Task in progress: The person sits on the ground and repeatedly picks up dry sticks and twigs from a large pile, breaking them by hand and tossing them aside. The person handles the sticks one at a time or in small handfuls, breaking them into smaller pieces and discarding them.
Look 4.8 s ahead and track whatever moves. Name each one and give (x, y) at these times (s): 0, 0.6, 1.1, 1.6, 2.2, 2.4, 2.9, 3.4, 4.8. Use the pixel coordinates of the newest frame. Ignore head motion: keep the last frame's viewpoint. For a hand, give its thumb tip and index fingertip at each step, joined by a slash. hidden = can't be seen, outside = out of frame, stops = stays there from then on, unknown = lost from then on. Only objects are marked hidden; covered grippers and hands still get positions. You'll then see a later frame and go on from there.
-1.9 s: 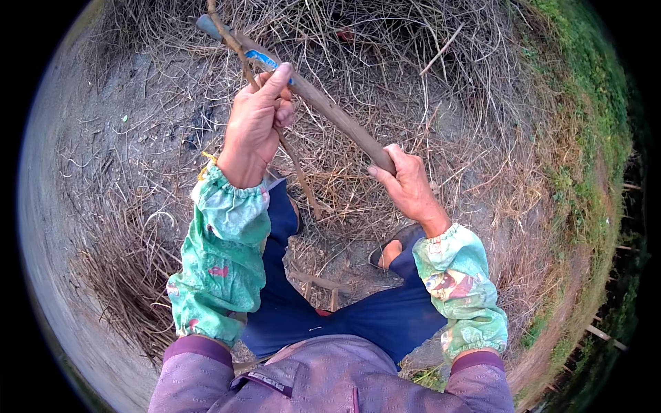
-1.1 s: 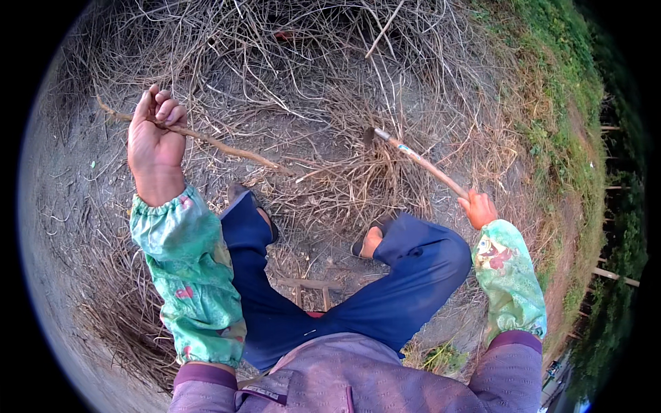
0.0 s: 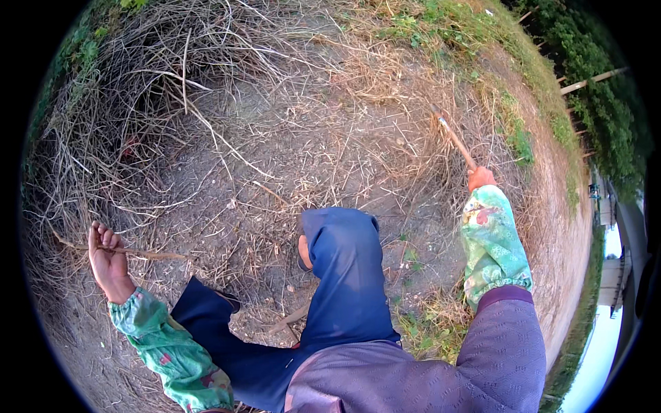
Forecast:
wooden-handled sickle: (454, 139) (383, 131) (496, 200) (520, 186) (485, 199) (451, 192) (187, 145) (194, 207) (282, 165)
crooked brown stick: (124, 251) (136, 267) (144, 276) (144, 277) (138, 260) (133, 254) (105, 271) (107, 283) (109, 263)
clump of fine dry twig scraps: (434, 150) (488, 154) (502, 173) (480, 168) stops
left hand: (92, 228)/(95, 224) (109, 232)/(112, 237) (120, 241)/(126, 252) (119, 244)/(124, 255) (108, 240)/(113, 237) (99, 244)/(105, 237) (76, 294)/(75, 280) (89, 319)/(82, 309) (72, 264)/(74, 258)
right hand: (469, 171)/(477, 175) (402, 183)/(406, 192) (486, 225)/(486, 233) (484, 213)/(473, 218) (452, 235)/(452, 240) (425, 237)/(426, 242) (246, 167)/(257, 160) (221, 228)/(231, 233) (333, 184)/(344, 188)

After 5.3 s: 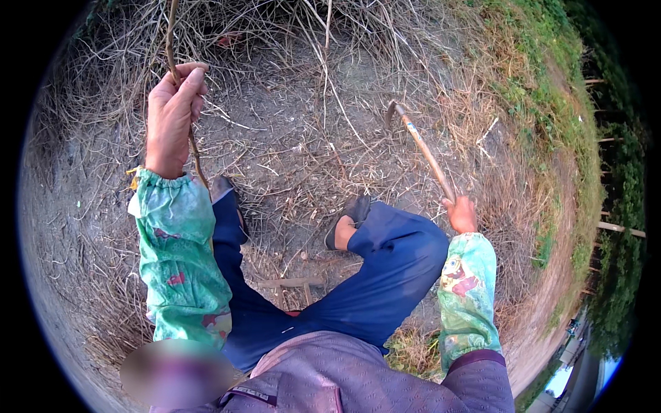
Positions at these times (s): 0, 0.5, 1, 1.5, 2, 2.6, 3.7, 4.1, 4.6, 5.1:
wooden-handled sickle: (423, 150) (466, 188) (406, 145) (389, 90) (398, 90) (323, 6) outside (282, 1) (287, 22) (312, 119)
crooked brown stick: (181, 91) (262, 67) (205, 71) (171, 86) (149, 104) (170, 114) (166, 85) (159, 93) (156, 100) (161, 131)
left hand: (198, 73)/(205, 67) (282, 94)/(278, 95) (225, 80)/(225, 85) (184, 65)/(192, 63) (146, 80)/(156, 74) (171, 93)/(185, 86) (175, 74)/(189, 64) (169, 82)/(182, 71) (160, 86)/(171, 75) (148, 112)/(157, 101)
right hand: (445, 200)/(455, 203) (454, 219)/(450, 230) (433, 211)/(432, 218) (382, 130)/(386, 139) (398, 140)/(401, 146) (335, 57)/(340, 69) (292, 10)/(300, 16) (284, 27)/(292, 35) (297, 58)/(307, 63) (320, 191)/(323, 197)

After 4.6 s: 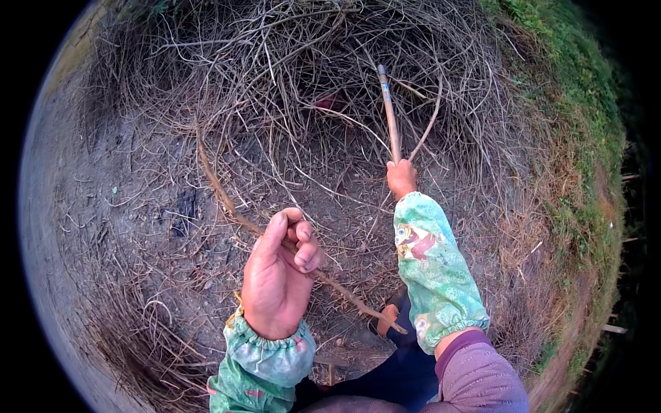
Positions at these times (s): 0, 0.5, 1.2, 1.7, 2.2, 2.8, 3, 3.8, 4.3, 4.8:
wooden-handled sickle: (390, 116) (389, 233) (348, 74) (341, 130) (381, 116) (323, 96) (321, 94) (324, 145) (417, 284) (509, 268)
crooked brown stick: (274, 240) (276, 277) (211, 262) (186, 246) (198, 235) (207, 243) (198, 236) (174, 256) (198, 252) (208, 225)
pale many-forked branch: (299, 43) (299, 43) (299, 43) (299, 43) (299, 43) (299, 43) (291, 51) (290, 94) (364, 229) (365, 201)
tangle of dry twigs: hidden hidden hidden hidden (236, 122) (236, 122) (240, 109) (263, 145) (341, 260) (350, 250)
left hand: (278, 218)/(297, 212) (260, 248)/(275, 243) (218, 239)/(231, 231) (194, 225)/(206, 213) (203, 213)/(220, 202) (222, 223)/(244, 214) (215, 214)/(233, 204) (181, 231)/(194, 217) (159, 228)/(172, 218) (210, 207)/(231, 198)
right hand: (391, 162)/(398, 168) (375, 301)/(376, 305) (337, 112)/(338, 123) (341, 196)/(351, 202) (362, 200)/(366, 208) (337, 159)/(348, 162) (338, 158)/(350, 162) (342, 215)/(352, 216) (417, 346)/(420, 353) (483, 328)/(475, 334)

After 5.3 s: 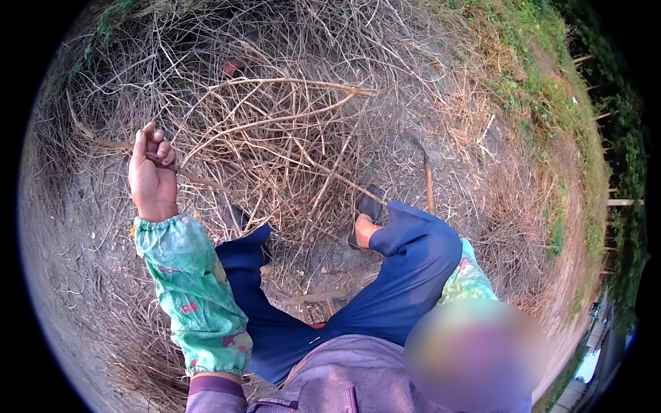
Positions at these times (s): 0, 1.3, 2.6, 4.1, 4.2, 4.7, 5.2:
wooden-handled sickle: (429, 184) hidden hidden (451, 173) stops
crooked brown stick: (150, 157) (221, 82) (418, 165) (366, 100) (351, 99) (307, 89) (261, 136)
pale many-forked branch: (279, 117) (292, 54) (372, 132) (408, 87) (399, 85) (380, 54) (386, 92)
left hand: (139, 133)/(151, 125) (242, 114)/(258, 128) (410, 182)/(400, 181) (362, 157)/(357, 124) (358, 162)/(350, 136) (325, 133)/(323, 131) (257, 177)/(255, 180)
right hand: (429, 230)/(436, 234) (402, 101)/(408, 110) (356, 109)/(355, 112) (385, 96)/(370, 95) (376, 97)/(368, 100) (384, 106)/(387, 95) (449, 114)/(459, 107)

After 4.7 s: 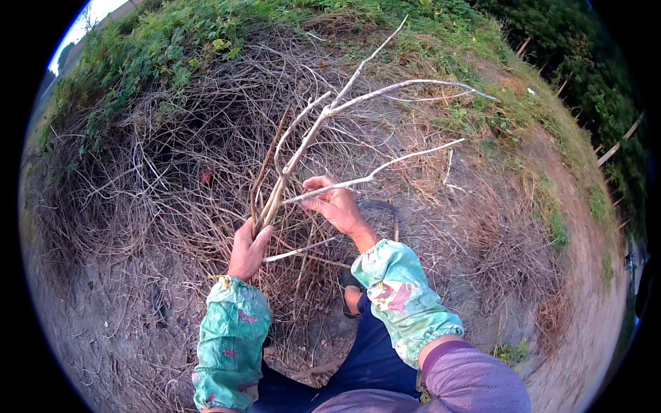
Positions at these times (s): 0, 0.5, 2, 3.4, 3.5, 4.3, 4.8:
crooked brown stick: (254, 196) (229, 238) (216, 196) (249, 217) (255, 222) hidden hidden
pale many-forked branch: (305, 150) (312, 182) (277, 136) (281, 203) (282, 210) hidden outside
left hand: (275, 228)/(274, 226) (232, 270)/(232, 272) (228, 223)/(216, 230) (266, 225)/(284, 233) (290, 237)/(291, 237) unknown
right hand: (312, 195)/(316, 184) (373, 180)/(381, 170) (366, 93)/(368, 83) (296, 141)/(295, 144) (292, 148)/(291, 149) (258, 160)/(254, 156) (336, 228)/(338, 229)

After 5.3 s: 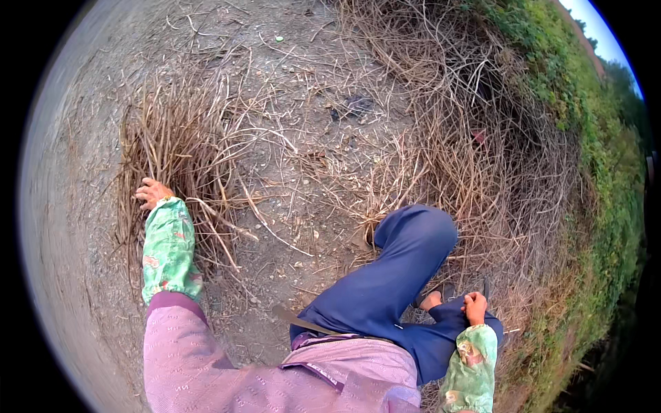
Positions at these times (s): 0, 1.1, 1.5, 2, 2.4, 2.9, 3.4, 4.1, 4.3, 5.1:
long curved branch: hidden (445, 257) (465, 260) (514, 261) (560, 206) (537, 192) (545, 227) (517, 225) (515, 203) (513, 185)
thin forked twig: hidden hidden hidden hidden hidden hidden hidden hidden (484, 261) (530, 253)
left hand: (158, 188)/(144, 180) (307, 146)/(301, 130) (540, 205)/(540, 199) (522, 231)/(524, 224) (545, 185)/(551, 177) (526, 173)/(532, 160) (513, 156)/(505, 148) (530, 224)/(525, 226) (527, 190)/(522, 199) (529, 180)/(523, 179)
right hand: (468, 297)/(468, 299) (434, 264)/(430, 267) (444, 253)/(441, 254) (478, 283)/(471, 285) (531, 277)/(531, 277) (531, 286)/(527, 290) (532, 303)/(526, 306) (513, 242)/(511, 238) (505, 253)/(508, 249) (539, 245)/(532, 248)

